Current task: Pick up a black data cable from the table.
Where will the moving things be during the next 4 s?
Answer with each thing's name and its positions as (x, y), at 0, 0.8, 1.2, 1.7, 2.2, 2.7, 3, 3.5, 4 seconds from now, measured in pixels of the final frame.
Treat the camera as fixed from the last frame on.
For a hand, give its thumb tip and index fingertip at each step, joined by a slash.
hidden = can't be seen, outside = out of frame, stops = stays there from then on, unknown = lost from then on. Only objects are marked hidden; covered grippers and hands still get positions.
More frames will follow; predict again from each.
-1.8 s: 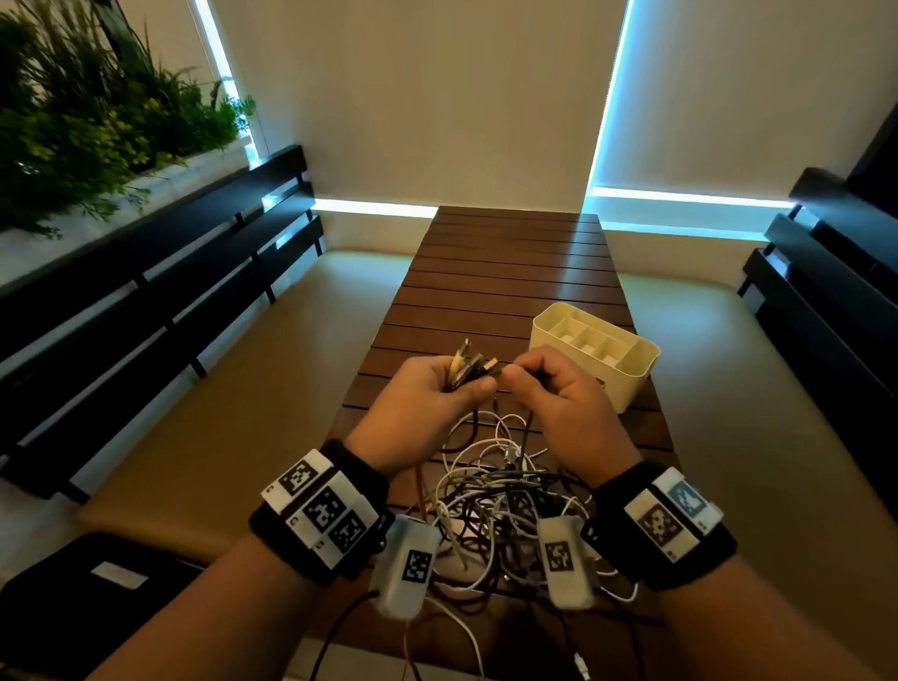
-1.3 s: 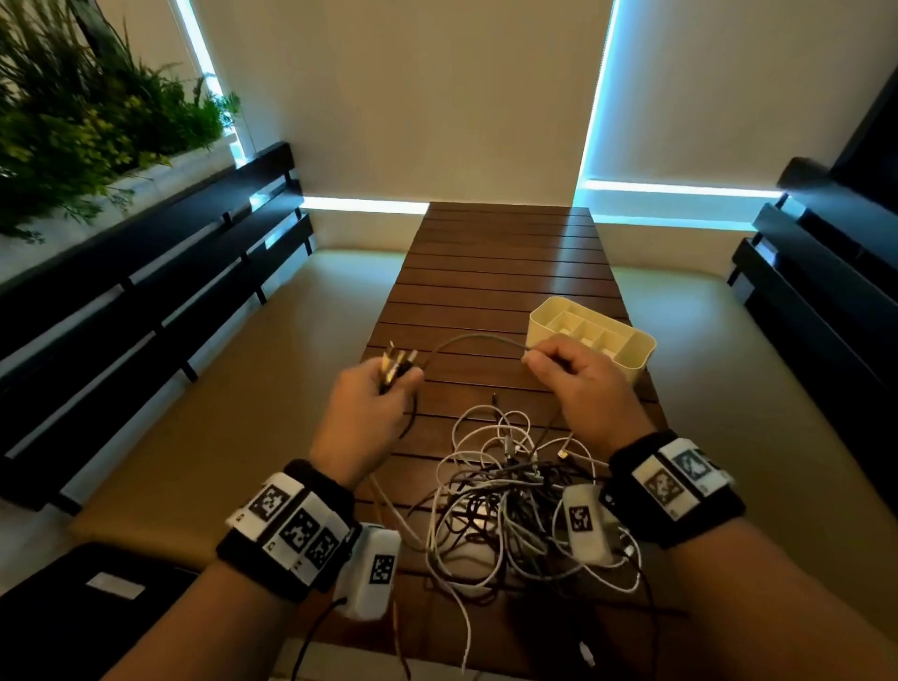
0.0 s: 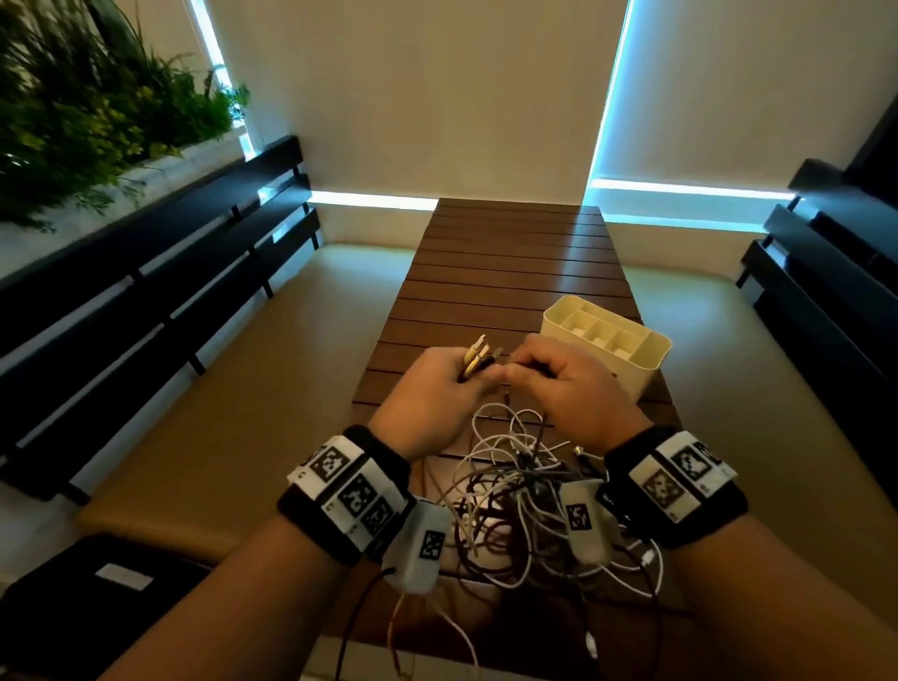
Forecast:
bundle of USB cables: (477, 361) (483, 350) (491, 329) (407, 329) (497, 363) (476, 348) (448, 347) (465, 369) (466, 367)
tangle of white and black cables: (508, 498) (508, 498) (508, 498) (508, 498) (508, 498) (495, 470) (491, 467) (498, 481) (481, 490)
left hand: (505, 370)/(492, 394) (511, 356)/(516, 364) (523, 337)/(511, 369) (444, 330)/(449, 363) (514, 371)/(513, 388) (496, 353)/(481, 382) (467, 348)/(454, 380) (483, 372)/(464, 401) (487, 373)/(470, 400)
right hand: (504, 366)/(504, 375) (517, 365)/(516, 378) (515, 409)/(504, 437) (518, 396)/(515, 419) (509, 367)/(494, 384) (497, 438)/(505, 420) (522, 427)/(529, 433) (548, 427)/(531, 416) (485, 460)/(474, 437)

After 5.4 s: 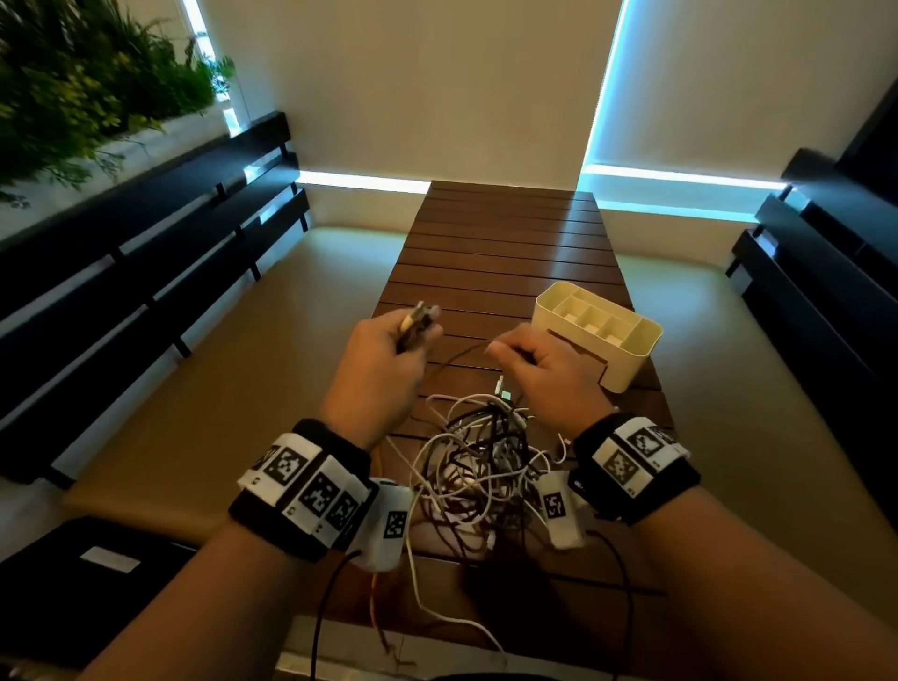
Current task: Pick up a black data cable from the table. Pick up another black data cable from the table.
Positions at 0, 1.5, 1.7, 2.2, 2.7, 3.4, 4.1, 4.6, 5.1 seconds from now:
bundle of USB cables: (415, 327) (443, 298) (409, 294) (431, 331) (472, 416) (460, 404) (400, 396) (365, 368) (371, 372)
left hand: (435, 327)/(442, 342) (469, 294)/(461, 331) (437, 292)/(438, 328) (454, 334)/(457, 350) (497, 427)/(496, 448) (461, 418)/(488, 418) (404, 404)/(435, 398) (364, 377)/(392, 375) (376, 378)/(404, 376)
right hand: (494, 343)/(487, 350) (484, 365)/(481, 404) (502, 343)/(491, 378) (477, 344)/(460, 364) (516, 444)/(508, 457) (488, 545)/(490, 517) (412, 582)/(431, 605) (485, 611)/(496, 619) (427, 567)/(416, 544)

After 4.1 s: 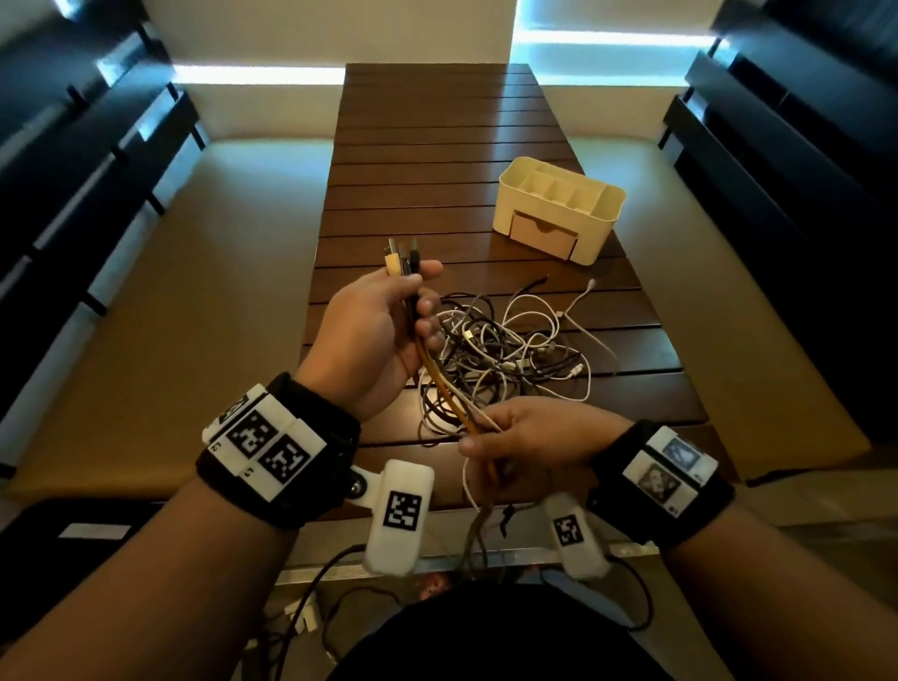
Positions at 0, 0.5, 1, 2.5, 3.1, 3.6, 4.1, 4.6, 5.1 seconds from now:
bundle of USB cables: (406, 274) (354, 255) (366, 253) (374, 288) (433, 275) (435, 254) (490, 275) (456, 201) (352, 240)
thick black data cable: hidden hidden hidden (467, 296) (493, 245) (472, 316) (529, 318) (518, 244) (456, 222)
left hand: (413, 280)/(443, 269) (360, 258)/(391, 252) (374, 258)/(403, 253) (355, 274)/(406, 289) (422, 263)/(454, 277) (418, 240)/(459, 249) (536, 290)/(523, 303) (505, 219)/(491, 241) (390, 243)/(382, 253)
right hand: (454, 452)/(474, 469) (516, 467)/(525, 472) (458, 441)/(441, 424) (489, 283)/(486, 293) (512, 244)/(509, 256) (481, 328)/(486, 327) (529, 279)/(536, 294) (512, 293)/(512, 309) (528, 238)/(521, 259)

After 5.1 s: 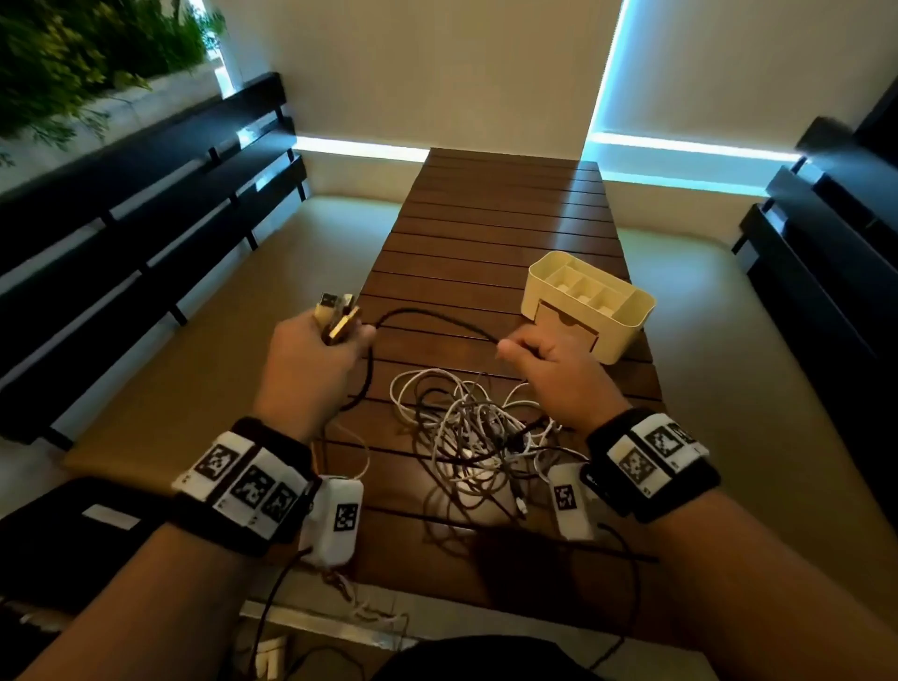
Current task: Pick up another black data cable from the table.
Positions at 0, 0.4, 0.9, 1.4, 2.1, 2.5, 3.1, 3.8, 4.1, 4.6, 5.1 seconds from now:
bundle of USB cables: (335, 319) (431, 355) (394, 366) (418, 349) (428, 343) (342, 284) (405, 310) (410, 314) (379, 310) (454, 377) (481, 387)
thick black data cable: (435, 316) (502, 352) (463, 356) (474, 365) (488, 416) (448, 329) (461, 329) (434, 369) (429, 348) (480, 439) (544, 618)
left hand: (369, 326)/(362, 333) (459, 368)/(443, 386) (417, 379)/(405, 399) (450, 358)/(425, 387) (460, 352)/(454, 363) (391, 281)/(385, 321) (459, 318)/(423, 352) (447, 329)/(434, 349) (423, 318)/(409, 354) (488, 392)/(474, 419) (532, 410)/(526, 404)
right hand: (503, 340)/(496, 358) (473, 351)/(466, 358) (497, 352)/(492, 368) (453, 365)/(449, 374) (460, 347)/(459, 374) (486, 361)/(478, 398) (471, 324)/(465, 352) (450, 304)/(447, 341) (461, 348)/(449, 356) (491, 457)/(491, 461) (569, 576)/(599, 590)

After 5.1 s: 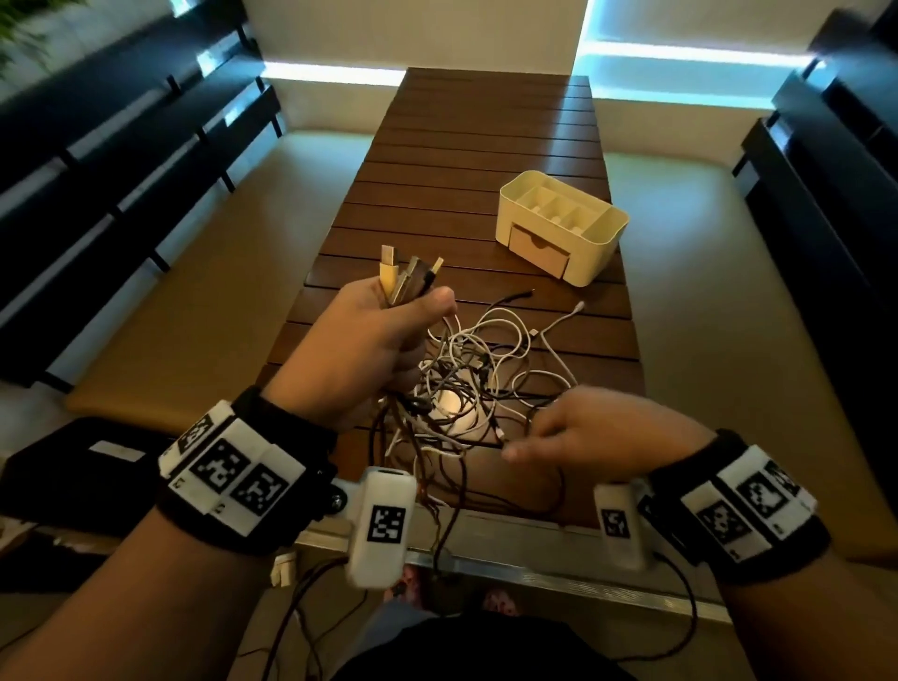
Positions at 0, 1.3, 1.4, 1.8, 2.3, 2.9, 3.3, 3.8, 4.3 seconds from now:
bundle of USB cables: (404, 281) (278, 282) (273, 286) (265, 278) (273, 265) (275, 259) (312, 259) (356, 254) (384, 254)
thick black data cable: (462, 484) (287, 403) (278, 397) (257, 377) (259, 358) (265, 348) (311, 343) hidden hidden
thin black data cable: hidden hidden hidden (475, 340) (490, 337) (468, 249) (426, 269) (380, 256) (425, 255)
left hand: (452, 299)/(454, 299) (290, 295)/(315, 298) (283, 299)/(309, 302) (270, 292)/(302, 296) (274, 281)/(306, 287) (279, 274)/(310, 278) (327, 268)/(337, 275) (374, 259)/(393, 261) (401, 268)/(416, 258)
right hand: (498, 457)/(531, 472) (452, 361)/(451, 372) (477, 323)/(475, 327) (480, 338)/(482, 338) (497, 343)/(488, 336) (468, 223)/(477, 214) (431, 274)/(418, 260) (387, 268)/(385, 260) (435, 252)/(423, 249)

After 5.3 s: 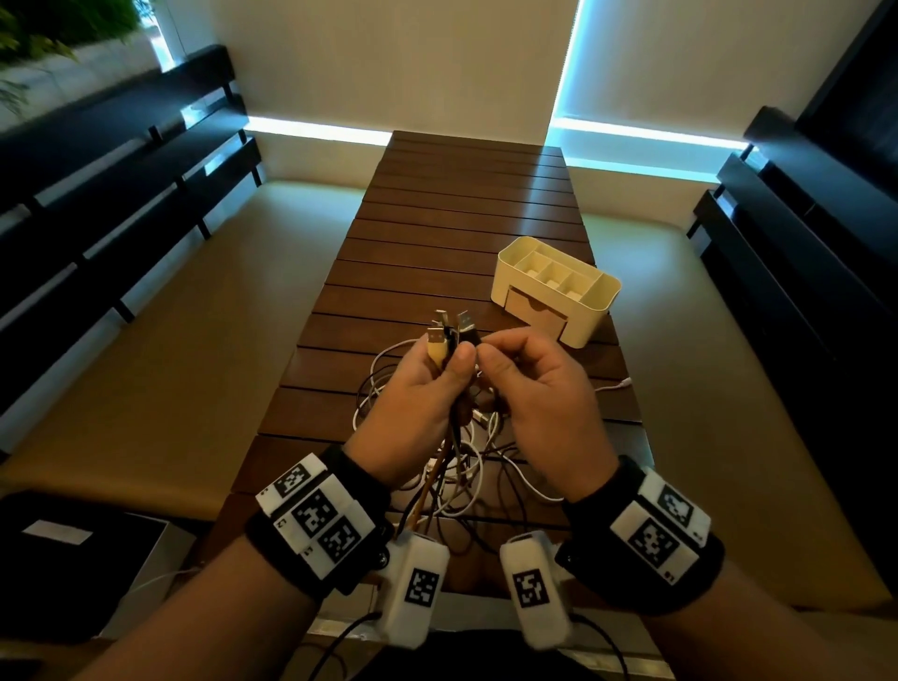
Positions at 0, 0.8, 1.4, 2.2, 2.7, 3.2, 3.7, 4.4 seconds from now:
bundle of USB cables: (445, 343) (459, 331) (356, 283) (408, 310) (420, 325) (364, 277) (420, 308) (375, 286)
thin black data cable: (470, 341) (494, 389) (444, 391) (464, 387) (460, 370) (455, 321) (459, 342) (450, 335)
left hand: (473, 338)/(485, 354) (483, 327)/(493, 343) (382, 263)/(394, 303) (451, 332)/(431, 349) (453, 347)/(453, 340) (409, 287)/(385, 318) (458, 328)/(448, 326) (420, 306)/(406, 300)
right hand: (490, 352)/(479, 346) (487, 346)/(487, 350) (465, 401)/(468, 413) (486, 362)/(480, 378) (464, 373)/(466, 390) (499, 353)/(492, 372) (464, 341)/(465, 353) (477, 335)/(478, 350)

